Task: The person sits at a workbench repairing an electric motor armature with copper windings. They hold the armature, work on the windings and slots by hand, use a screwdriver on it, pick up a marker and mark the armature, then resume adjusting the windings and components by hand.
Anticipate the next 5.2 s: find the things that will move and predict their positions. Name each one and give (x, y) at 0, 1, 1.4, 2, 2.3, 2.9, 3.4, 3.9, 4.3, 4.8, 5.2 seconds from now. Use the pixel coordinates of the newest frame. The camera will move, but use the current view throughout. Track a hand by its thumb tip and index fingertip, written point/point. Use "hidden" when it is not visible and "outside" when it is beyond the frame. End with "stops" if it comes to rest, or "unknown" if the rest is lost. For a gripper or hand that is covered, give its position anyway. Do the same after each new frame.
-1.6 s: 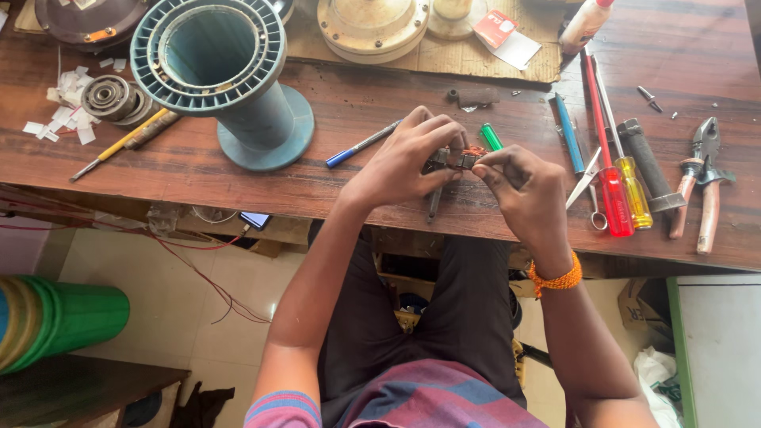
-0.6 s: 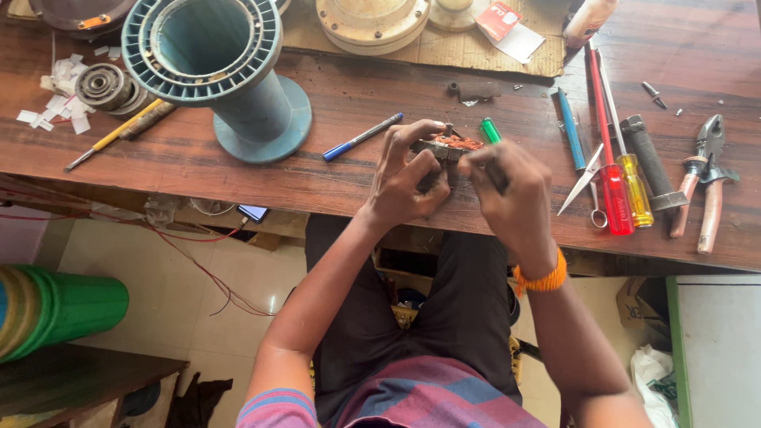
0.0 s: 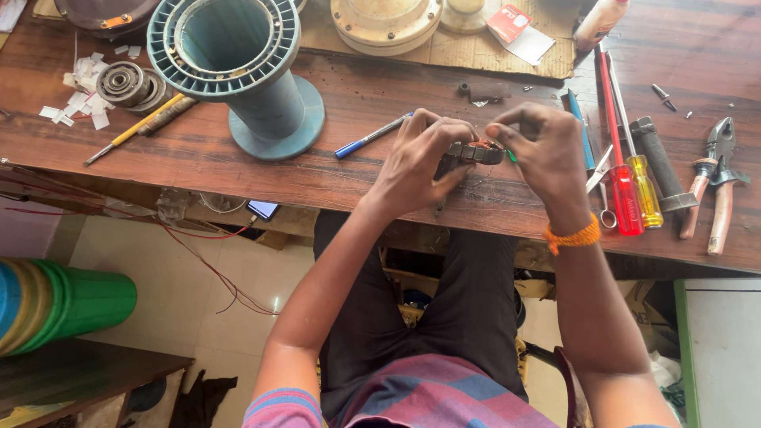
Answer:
motor armature with copper windings: (471, 152) (471, 149) (457, 146) (473, 152) (465, 153) (468, 153) (457, 146) (471, 152) stops
left hand: (467, 173)/(468, 136) (453, 174)/(442, 167) (451, 167)/(442, 164) (472, 170)/(467, 137) (469, 170)/(470, 134) (461, 180)/(472, 171) (455, 172)/(443, 170) (460, 171)/(460, 151) (465, 173)/(483, 139) (462, 173)/(481, 147) (455, 185)/(463, 176)
right hand: (489, 127)/(493, 123) (486, 185)/(490, 187) (472, 136)/(476, 135) (497, 137)/(499, 136) (489, 163)/(493, 158) (452, 193)/(457, 192) (480, 159)/(484, 159) (480, 120)/(484, 118) (488, 170)/(493, 164) (459, 193)/(463, 188) (461, 199)/(468, 194)

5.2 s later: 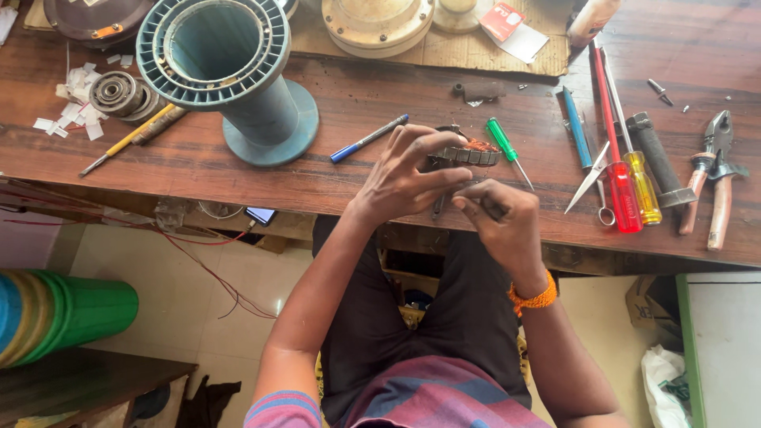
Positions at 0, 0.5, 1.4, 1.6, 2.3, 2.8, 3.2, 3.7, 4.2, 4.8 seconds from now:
motor armature with copper windings: (461, 155) (444, 148) (465, 155) (468, 157) (465, 153) (462, 154) (455, 150) (465, 155) stops
left hand: (451, 186)/(458, 177) (455, 174)/(444, 171) (466, 176)/(482, 132) (473, 169)/(488, 137) (461, 181)/(448, 177) (457, 172)/(446, 169) (454, 168)/(441, 166) (463, 172)/(470, 127) (460, 168)/(471, 132) (464, 169)/(481, 170)
right hand: (457, 201)/(464, 196) (469, 144)/(475, 139) (494, 164)/(498, 155) (477, 174)/(486, 167) (488, 193)/(494, 196) (479, 142)/(488, 144) (465, 126)/(470, 122) (493, 148)/(497, 145) (479, 178)/(484, 176) (487, 175)/(497, 176)

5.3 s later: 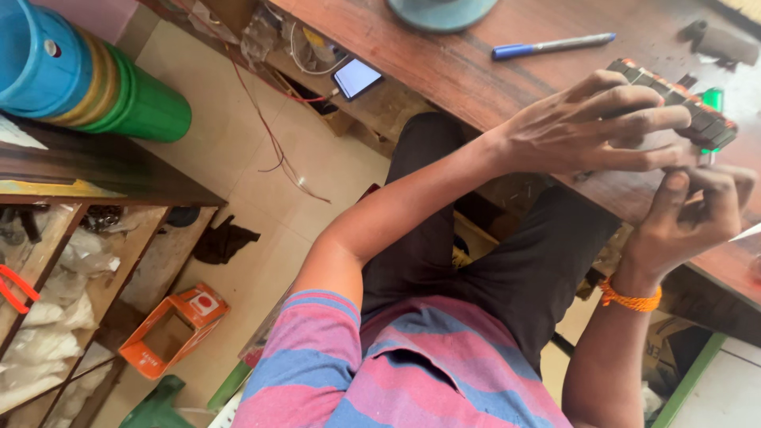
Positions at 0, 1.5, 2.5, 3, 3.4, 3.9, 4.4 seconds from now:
motor armature with copper windings: (673, 105) (665, 96) (696, 121) (689, 121) (678, 109) (682, 117) (687, 122)
left hand: (631, 143)/(676, 150) (650, 138)/(639, 132) (672, 146)/(757, 117) (653, 155)/(663, 151) (657, 135)/(640, 128) (659, 134)/(673, 121) (658, 144)/(677, 110)
right hand: (674, 176)/(672, 186) (713, 106)/(723, 105) (690, 153)/(698, 150) (651, 176)/(655, 171) (716, 131)/(728, 131) (712, 87)/(716, 79) (692, 147)/(708, 146)

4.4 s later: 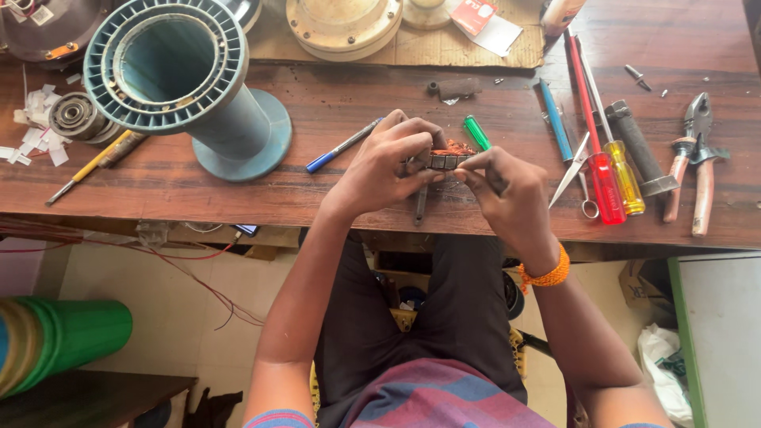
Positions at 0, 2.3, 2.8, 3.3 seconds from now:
right hand: (460, 171)/(469, 166) (542, 190)/(544, 197) (553, 195)/(553, 207) (487, 197)/(503, 195)

